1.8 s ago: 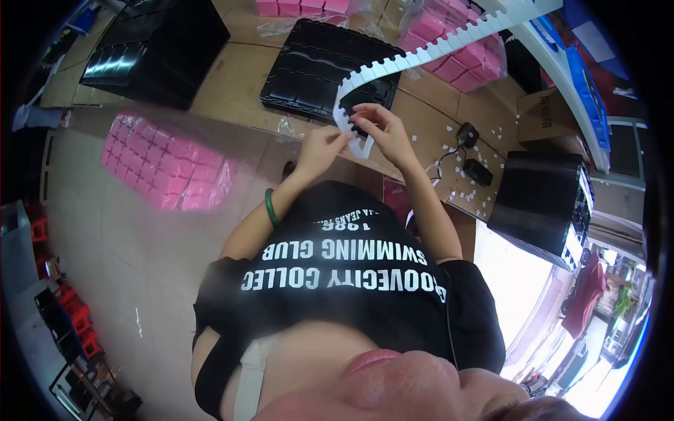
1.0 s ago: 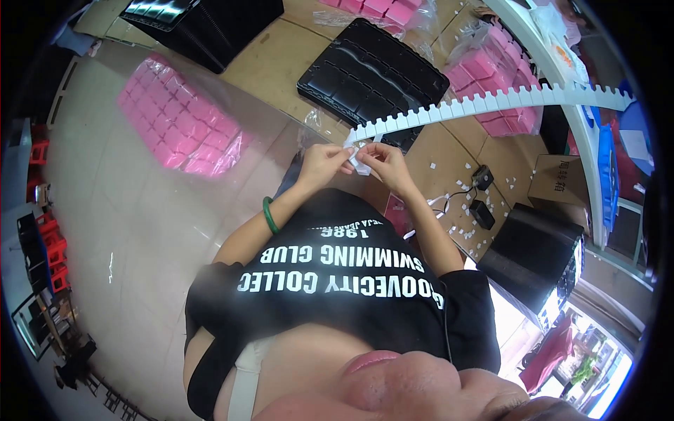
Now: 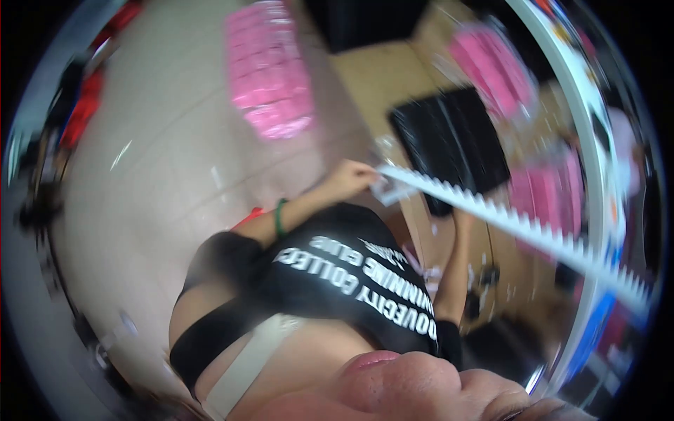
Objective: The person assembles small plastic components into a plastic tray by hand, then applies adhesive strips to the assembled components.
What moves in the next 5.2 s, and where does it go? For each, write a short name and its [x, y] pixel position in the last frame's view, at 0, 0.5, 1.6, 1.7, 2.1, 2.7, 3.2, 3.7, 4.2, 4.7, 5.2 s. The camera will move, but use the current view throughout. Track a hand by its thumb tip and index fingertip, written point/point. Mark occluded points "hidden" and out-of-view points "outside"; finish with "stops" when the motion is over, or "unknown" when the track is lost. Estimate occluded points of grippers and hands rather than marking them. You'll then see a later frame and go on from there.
long white notched adhesive strip: [505, 220] [463, 188] [514, 212] [514, 219] [520, 191] [526, 218] [521, 234] [518, 243] [529, 248] [536, 247] [532, 252]
small white adhesive tab: hidden hidden [460, 227] [458, 250] [466, 290] [446, 204] [444, 209] [438, 214] [451, 307] hidden hidden
small white adhesive tab: hidden hidden hidden hidden hidden hidden hidden hidden hidden [442, 200] [491, 185]
left hand: [376, 179]/[378, 181] [383, 191]/[383, 196] [370, 209]/[371, 205] [374, 210]/[376, 209] [384, 187]/[390, 186] [404, 172]/[408, 174] [420, 164]/[421, 170] [422, 176]/[424, 179] [438, 192]/[439, 195] [438, 197]/[442, 202] [433, 209]/[435, 215]
right hand: [454, 194]/[448, 183] [460, 195]/[464, 195] [462, 227]/[463, 225] [461, 248]/[462, 246] [467, 291]/[469, 289] [448, 205]/[449, 202] [448, 210]/[450, 211] [437, 211]/[441, 210] [457, 305]/[460, 305] [440, 210]/[440, 208] [496, 189]/[497, 189]

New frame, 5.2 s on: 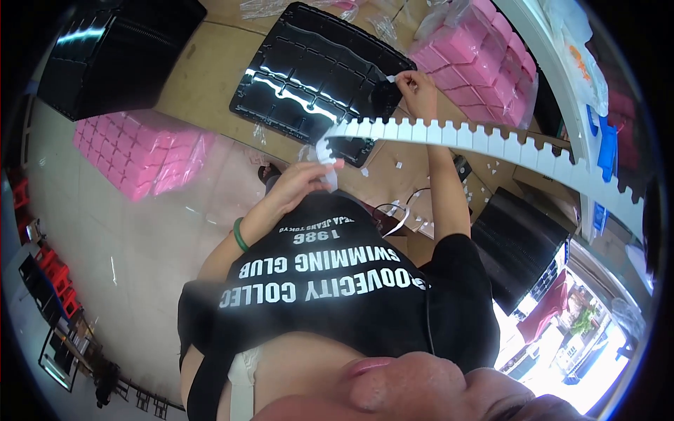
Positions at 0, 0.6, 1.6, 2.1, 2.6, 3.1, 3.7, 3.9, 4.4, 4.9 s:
long white notched adhesive strip: [479, 141] [480, 162] [475, 140] [477, 134] [467, 144] [472, 156] [465, 161] [469, 154] [469, 161] [466, 188]
small white adhesive tab: hidden hidden hidden [328, 154] [334, 67] [307, 26] [295, 42] [378, 108] hidden hidden
left hand: [327, 167]/[337, 165] [328, 168]/[338, 169] [306, 161]/[318, 160] [321, 159]/[334, 152] [294, 162]/[293, 139] [292, 167]/[294, 150] [275, 172]/[278, 159] [278, 158]/[281, 146] [293, 170]/[298, 157] [278, 181]/[279, 169]
right hand: [399, 80]/[401, 79] [393, 71]/[396, 69] [429, 172]/[431, 174] [335, 157]/[332, 153] [344, 68]/[345, 67] [310, 24]/[313, 22] [300, 41]/[304, 39] [384, 109]/[384, 105] [322, 152]/[316, 145] [284, 97]/[286, 95]

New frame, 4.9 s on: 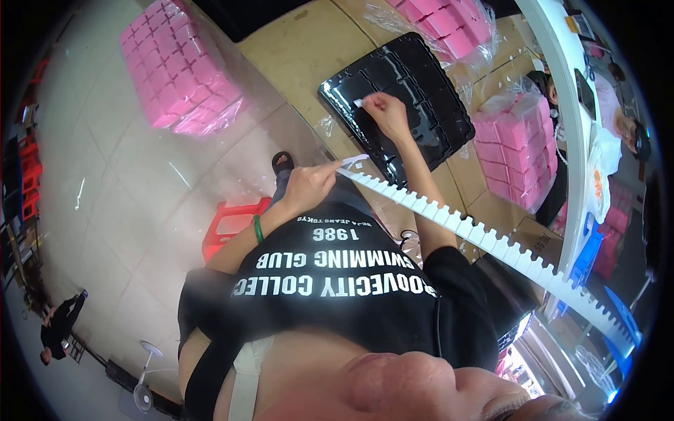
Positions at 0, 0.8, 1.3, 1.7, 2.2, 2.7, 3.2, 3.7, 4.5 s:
long white notched adhesive strip: [490, 242] [490, 236] [491, 234] [490, 238] [494, 234] [514, 235] [483, 225] [558, 241] [517, 214]
small white adhesive tab: [359, 103] [355, 88] [351, 92] [361, 97] hidden hidden hidden hidden hidden
left hand: [333, 175]/[339, 165] [332, 175]/[338, 166] [332, 175]/[339, 166] [333, 176]/[340, 167] [341, 176]/[349, 167] [352, 177]/[359, 174] [348, 169]/[353, 160] outside unknown
right hand: [365, 104]/[366, 104] [354, 92]/[356, 91] [355, 91]/[358, 89] [360, 96]/[363, 95] [429, 191]/[431, 187] [414, 222]/[415, 219] [377, 172]/[373, 171] [371, 194]/[371, 188] [395, 190]/[395, 191]

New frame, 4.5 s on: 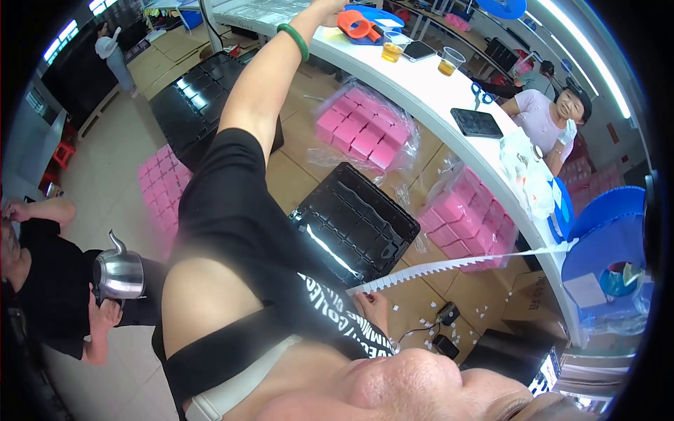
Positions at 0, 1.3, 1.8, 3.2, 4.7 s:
long white notched adhesive strip: [453, 264] [512, 204] stops
left hand: outside [334, 238]/[336, 230] [274, 277]/[275, 272] [244, 266]/[243, 260] [329, 176]/[321, 169]
right hand: [356, 293]/[359, 295] [366, 252]/[364, 247] [187, 250]/[178, 244] [314, 263]/[311, 260] [399, 156]/[404, 146]

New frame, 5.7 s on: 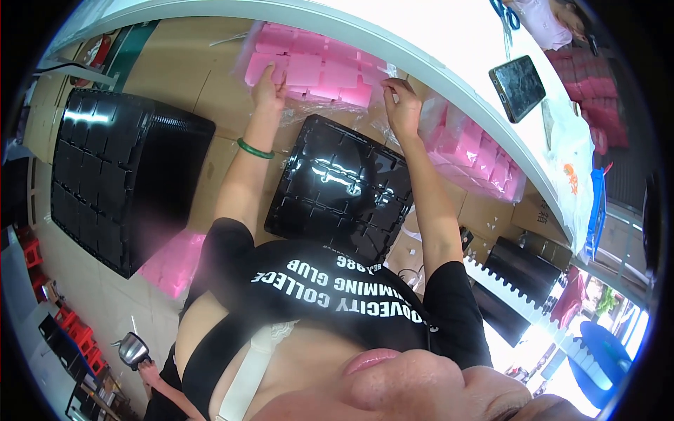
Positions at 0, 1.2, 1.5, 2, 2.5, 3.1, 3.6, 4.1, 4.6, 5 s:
pink grid-cut sheet: [314, 69] [351, 196] [351, 196] [354, 198] [353, 201] [351, 198] [352, 203] [346, 197] stops
left hand: [272, 64]/[272, 64] [291, 198]/[291, 190] [291, 196]/[292, 188] [289, 193]/[290, 184] [284, 196]/[286, 188] [284, 200]/[281, 190] [293, 210]/[291, 197] [318, 233]/[326, 222] [275, 201]/[262, 179] [283, 210]/[270, 182]
right hand: [386, 89]/[384, 84] [386, 240]/[385, 235] [380, 242]/[379, 237] [371, 246]/[370, 241] [382, 247]/[382, 242] [381, 244]/[381, 239] [371, 252]/[371, 245] [367, 243]/[363, 236] [372, 235]/[402, 220] [367, 238]/[394, 217]

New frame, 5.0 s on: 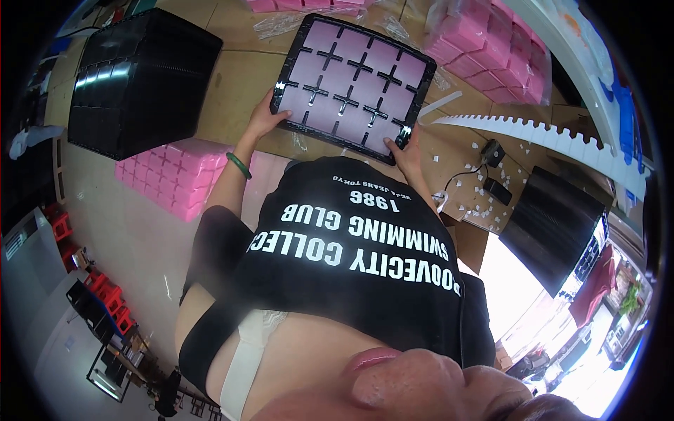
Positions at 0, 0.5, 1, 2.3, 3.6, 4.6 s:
black plastic tray: [353, 87] [353, 86] [353, 92] [355, 84] hidden [93, 95]
left hand: [289, 112]/[276, 88] [287, 111]/[280, 87] [319, 46]/[299, 33] [278, 99]/[264, 94] unknown
right hand: [383, 142]/[412, 121] [397, 153]/[410, 141] [412, 76]/[437, 73] [384, 143]/[425, 118] [403, 131]/[428, 114] [450, 137]/[464, 130]

